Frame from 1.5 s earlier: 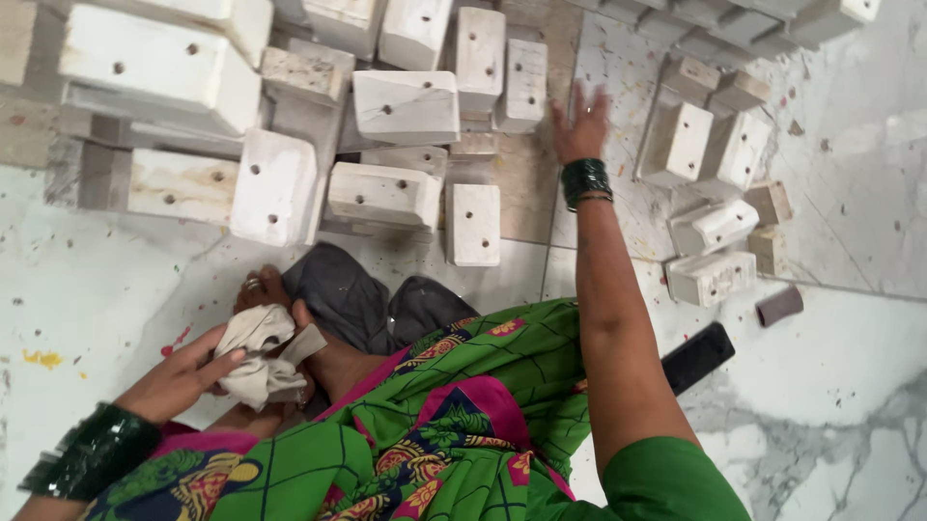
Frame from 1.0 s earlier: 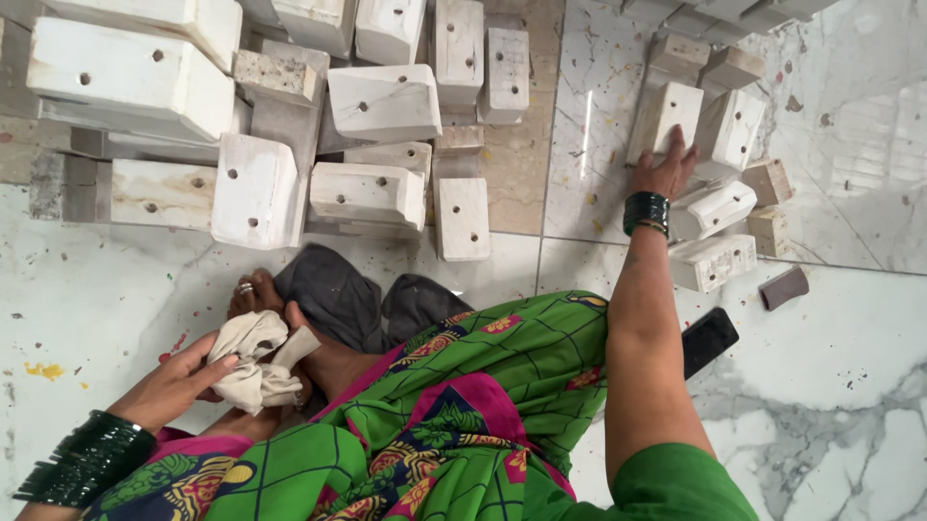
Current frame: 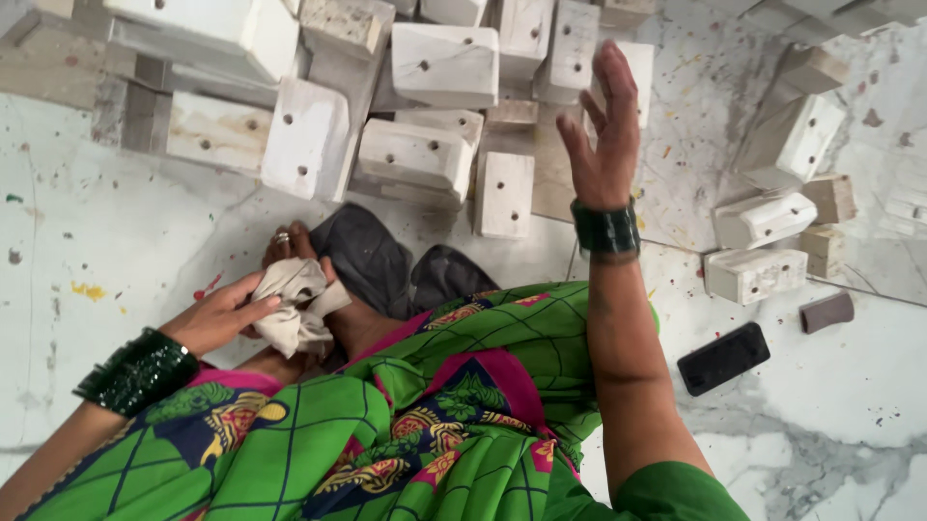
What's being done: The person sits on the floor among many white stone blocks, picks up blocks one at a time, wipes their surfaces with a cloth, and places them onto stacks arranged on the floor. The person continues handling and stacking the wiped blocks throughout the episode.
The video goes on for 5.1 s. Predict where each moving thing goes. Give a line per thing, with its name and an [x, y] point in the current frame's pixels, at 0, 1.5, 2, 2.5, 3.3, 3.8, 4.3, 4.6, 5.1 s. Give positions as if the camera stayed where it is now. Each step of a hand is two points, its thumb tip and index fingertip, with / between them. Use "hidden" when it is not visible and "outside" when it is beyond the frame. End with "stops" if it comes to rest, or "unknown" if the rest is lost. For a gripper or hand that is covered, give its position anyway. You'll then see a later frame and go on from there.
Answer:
crumpled beige cloth: [297, 305] [292, 306] [302, 301] [294, 305] [293, 299] [291, 295] [271, 294] [275, 293] [282, 297]
cream-white stone block with holes: [626, 72] [622, 91] stops
white bevelled stone block on slab: [794, 135] [794, 135] [794, 135] [794, 135] [794, 135] [794, 135] [794, 135] [794, 135] [811, 123]
left hand: [275, 301]/[288, 283] [270, 303]/[283, 282] [284, 297]/[298, 272] [272, 301]/[287, 277] [275, 292]/[293, 272] [273, 287]/[287, 267] [252, 290]/[262, 267] [255, 289]/[267, 271] [262, 290]/[269, 274]
right hand: [561, 122]/[612, 62] outside outside [641, 142]/[635, 112] [485, 218]/[493, 152] [502, 170]/[526, 123] [560, 141]/[577, 115] [658, 123]/[702, 91] [742, 151]/[817, 125]

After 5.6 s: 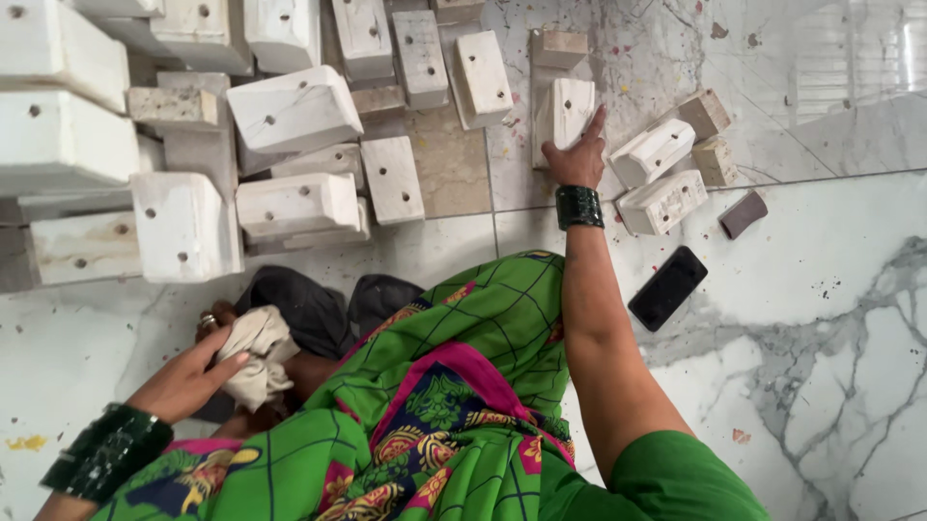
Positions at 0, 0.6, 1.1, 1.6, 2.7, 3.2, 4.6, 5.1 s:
crumpled beige cloth: [256, 356] [277, 339] [290, 310] hidden [351, 235] [370, 230] [338, 34] [257, 191]
white bevelled stone block on slab: [565, 107] [503, 102] [380, 199] [250, 307] [252, 320] [256, 322] [259, 158] [245, 160]
left hand: [242, 357]/[242, 329] [267, 344]/[260, 304] [295, 357]/[271, 273] [290, 348]/[212, 244] [301, 339]/[234, 253] [287, 341]/[224, 255] [248, 239]/[201, 191] [264, 271]/[201, 212]
right hand: [545, 143]/[597, 108] [486, 164]/[487, 141] [397, 281]/[380, 254] [353, 325]/[319, 265] [368, 245]/[349, 230] [365, 229]/[353, 225] [348, 39]/[345, 9] [324, 230]/[269, 219]

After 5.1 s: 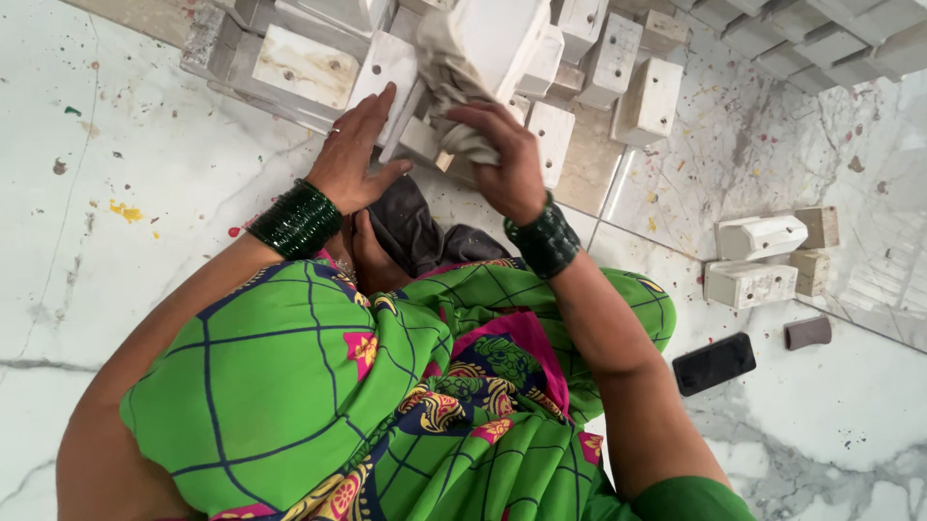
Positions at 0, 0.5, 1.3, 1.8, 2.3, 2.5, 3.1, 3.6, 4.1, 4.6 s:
crumpled beige cloth: [458, 90] [887, 68] [609, 75] [603, 103] [598, 132] [513, 212] [702, 148] [345, 255] [334, 242] [337, 229]
left hand: [404, 165]/[388, 89] [395, 171]/[384, 111] [372, 177]/[373, 140] [367, 167]/[373, 137] [364, 215]/[363, 222] [348, 222]/[357, 221] [329, 209]/[344, 208] [330, 268]/[366, 231] [323, 254]/[324, 262] [316, 253]/[316, 263]
right hand: [482, 152]/[456, 116] outside [638, 154]/[636, 129] unknown

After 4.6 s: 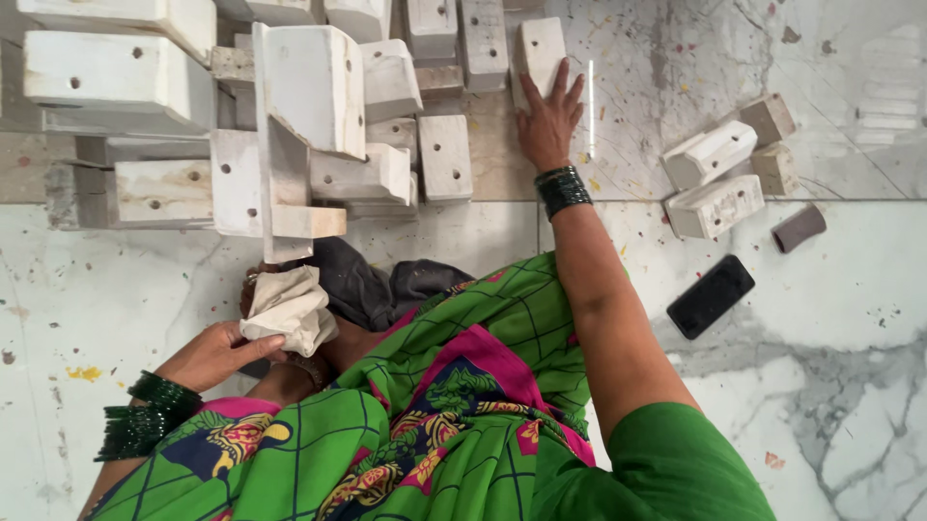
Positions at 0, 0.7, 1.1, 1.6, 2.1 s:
crumpled beige cloth: [290, 308] [270, 312] [254, 330] [253, 335] [263, 320]
cream-white stone block with holes: [539, 55] [633, 69] [692, 80] [715, 66] [718, 60]
left hand: [275, 342]/[283, 347] [253, 343]/[265, 349] [236, 359]/[251, 360] [237, 358]/[252, 359] [248, 348]/[262, 349]
right hand: [519, 109]/[520, 62] [623, 115]/[617, 91] [675, 119]/[675, 95] [706, 109]/[702, 86] [704, 95]/[706, 76]

